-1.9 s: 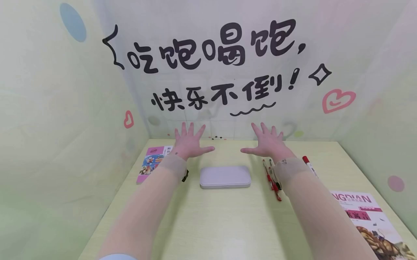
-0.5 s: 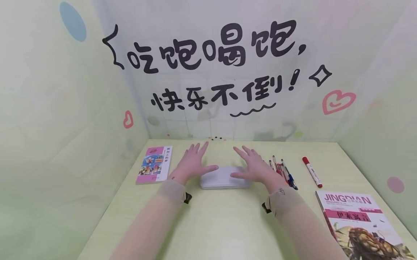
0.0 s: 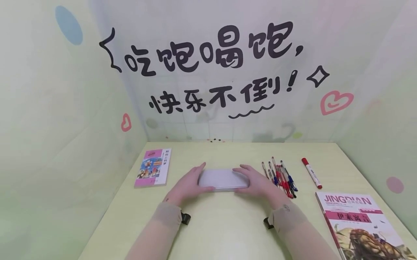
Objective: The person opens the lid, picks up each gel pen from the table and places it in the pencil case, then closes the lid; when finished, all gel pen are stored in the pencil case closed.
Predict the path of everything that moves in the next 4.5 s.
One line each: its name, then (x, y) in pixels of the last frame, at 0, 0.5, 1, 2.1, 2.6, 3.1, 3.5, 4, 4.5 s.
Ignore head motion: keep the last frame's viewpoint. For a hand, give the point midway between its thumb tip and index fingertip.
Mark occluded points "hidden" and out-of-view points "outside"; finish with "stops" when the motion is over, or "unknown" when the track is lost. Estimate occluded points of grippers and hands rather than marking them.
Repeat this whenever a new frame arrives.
right hand: (235, 180) (237, 183) (238, 183) (242, 176) (247, 174) (248, 168) (248, 166) (246, 167) (277, 167)

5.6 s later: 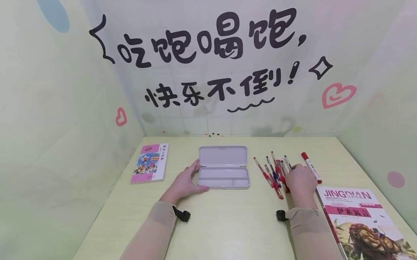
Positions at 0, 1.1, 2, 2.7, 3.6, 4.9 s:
black gel pen: (290, 170) (231, 169) (225, 177) stops
right hand: (295, 174) (235, 172) (228, 177) (228, 176) (278, 163) (292, 174)

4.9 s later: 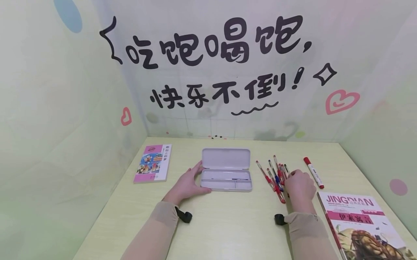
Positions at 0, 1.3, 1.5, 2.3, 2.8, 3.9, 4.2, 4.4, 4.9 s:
black gel pen: (291, 178) (246, 167) (240, 170) (225, 176) stops
right hand: (294, 178) (245, 167) (238, 170) (222, 176) (223, 177) (253, 169) (267, 169) (279, 170) (294, 176)

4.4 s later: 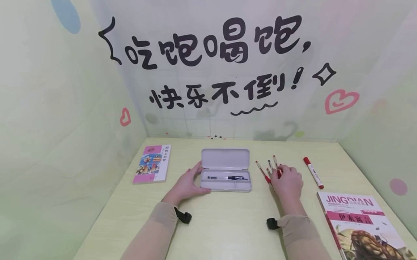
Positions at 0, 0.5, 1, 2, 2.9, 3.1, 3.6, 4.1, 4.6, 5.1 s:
red gel pen: (291, 180) (288, 176) (288, 176) (289, 179) (281, 171) (271, 169) (249, 169) (229, 171) (223, 175) (223, 178)
right hand: (278, 170) (293, 177) (294, 180) (294, 186) (283, 173) (273, 169) (251, 170) (231, 173) (222, 176) (222, 177)

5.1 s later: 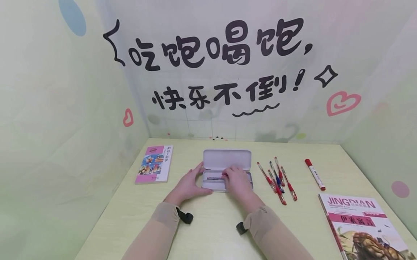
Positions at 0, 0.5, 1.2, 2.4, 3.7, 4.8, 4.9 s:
red gel pen: (289, 183) (289, 183) (289, 183) (286, 175) (286, 179) (260, 170) (254, 170)
right hand: (223, 178) (232, 176) (252, 172) (286, 177) (291, 183) (262, 170) (255, 171)

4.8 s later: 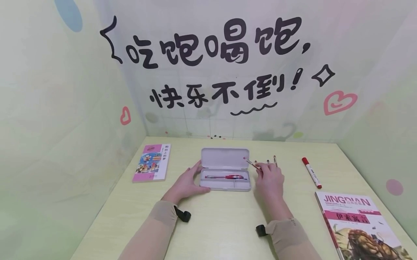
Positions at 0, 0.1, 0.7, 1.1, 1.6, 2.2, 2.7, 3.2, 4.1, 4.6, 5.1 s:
red gel pen: (258, 168) (252, 168) (227, 172) (223, 175) stops
right hand: (259, 168) (253, 169) (229, 175) (223, 177) (219, 179) (225, 175) (244, 173) (267, 171) (282, 177) (284, 177) (280, 173)

